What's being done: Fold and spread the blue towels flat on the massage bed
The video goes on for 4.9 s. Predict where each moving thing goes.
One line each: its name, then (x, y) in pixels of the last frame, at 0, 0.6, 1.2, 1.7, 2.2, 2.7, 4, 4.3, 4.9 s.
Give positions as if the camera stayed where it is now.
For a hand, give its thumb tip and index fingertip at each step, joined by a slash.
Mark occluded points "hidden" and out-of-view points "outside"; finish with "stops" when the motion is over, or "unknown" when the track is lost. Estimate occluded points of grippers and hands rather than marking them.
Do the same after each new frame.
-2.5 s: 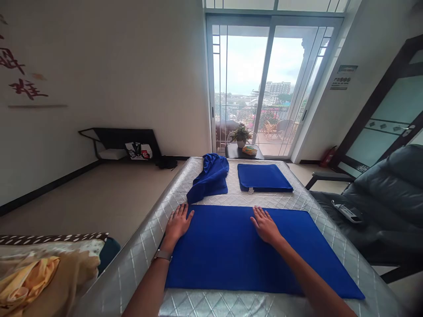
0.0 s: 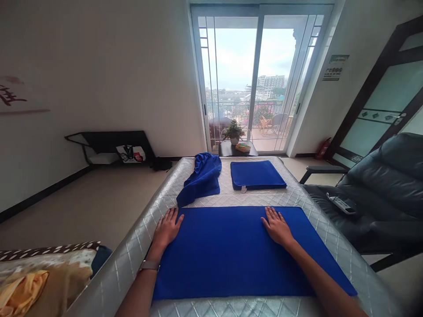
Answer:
left hand: (181, 217)/(177, 208) (218, 217)/(213, 206) (202, 219)/(199, 209) (178, 219)/(173, 210) (177, 219)/(172, 211) (190, 218)/(186, 209) (236, 278)/(238, 249) (207, 275)/(208, 250) (157, 274)/(161, 258)

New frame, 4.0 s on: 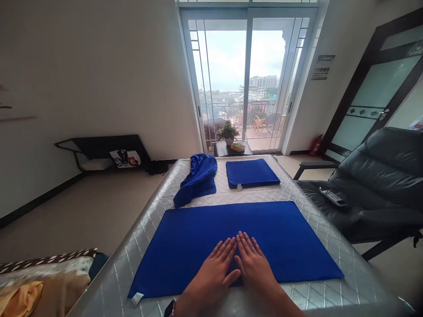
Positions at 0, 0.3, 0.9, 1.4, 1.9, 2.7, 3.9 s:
left hand: (234, 270)/(235, 243) (206, 270)/(206, 246) (157, 273)/(160, 258) (236, 214)/(234, 207) (230, 216)/(225, 206) (177, 217)/(171, 209) (178, 217)/(172, 209)
right hand: (237, 256)/(236, 237) (258, 258)/(257, 239) (311, 252)/(312, 237) (236, 216)/(235, 206) (238, 215)/(239, 205) (286, 210)/(287, 202) (281, 209)/(281, 201)

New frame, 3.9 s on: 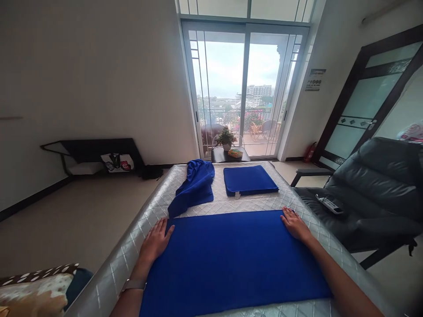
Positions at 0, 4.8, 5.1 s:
blue towel with white tag: (231, 256) (235, 238) (230, 227)
right hand: (280, 218)/(280, 209) (282, 181)/(280, 182) (290, 181)/(285, 179)

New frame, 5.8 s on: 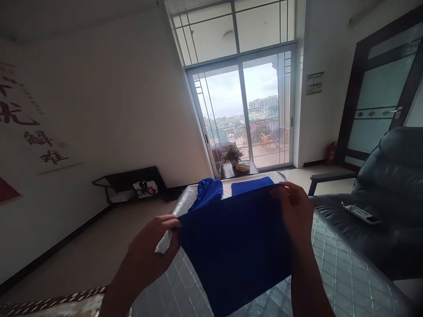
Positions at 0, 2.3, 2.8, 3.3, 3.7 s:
blue towel with white tag: (238, 247) (235, 271) (230, 286) (234, 241) (238, 258)
right hand: (279, 186)/(281, 182) (312, 307)/(302, 287) (286, 224)/(285, 219) (289, 269)/(286, 265) (293, 294)/(288, 296)

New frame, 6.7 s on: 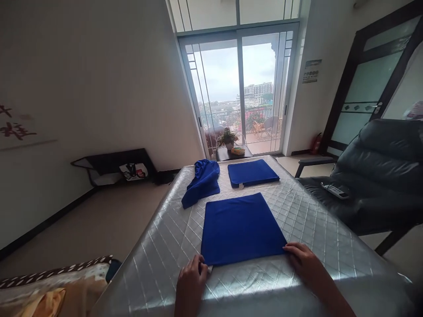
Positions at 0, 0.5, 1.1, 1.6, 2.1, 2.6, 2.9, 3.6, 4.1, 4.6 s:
left hand: (202, 262)/(205, 262) (201, 263)/(207, 261) (215, 252)/(220, 251) (258, 241)/(254, 224) (219, 248)/(208, 233) (227, 237)/(215, 227) (262, 222)/(254, 209) (217, 231)/(208, 220) (217, 230)/(207, 220) (260, 203)/(256, 197)
right hand: (290, 252)/(282, 248) (289, 245)/(279, 244) (267, 237)/(267, 224) (267, 238)/(267, 225) (266, 237)/(267, 224) (258, 218)/(261, 207) (260, 218)/(261, 208) (258, 214)/(260, 205) (254, 202)/(257, 194) (257, 204)/(256, 195)

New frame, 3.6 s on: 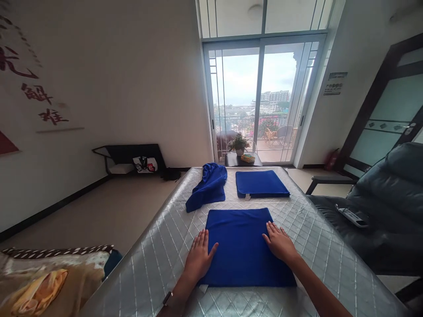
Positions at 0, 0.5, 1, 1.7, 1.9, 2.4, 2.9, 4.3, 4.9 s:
left hand: (217, 244)/(209, 230) (217, 242)/(208, 230) (267, 221)/(263, 212) (220, 218)/(213, 210) (219, 218)/(213, 210) (219, 219)/(214, 209) (223, 217)/(215, 209) (211, 207)/(213, 208) (210, 211)/(211, 211)
right hand: (263, 233)/(266, 222) (260, 218)/(263, 209) (262, 220)/(263, 210) (260, 218)/(263, 209) (260, 217)/(263, 209) (266, 214)/(264, 207) (266, 214)/(263, 207) (267, 208)/(268, 206) (268, 207)/(268, 208)

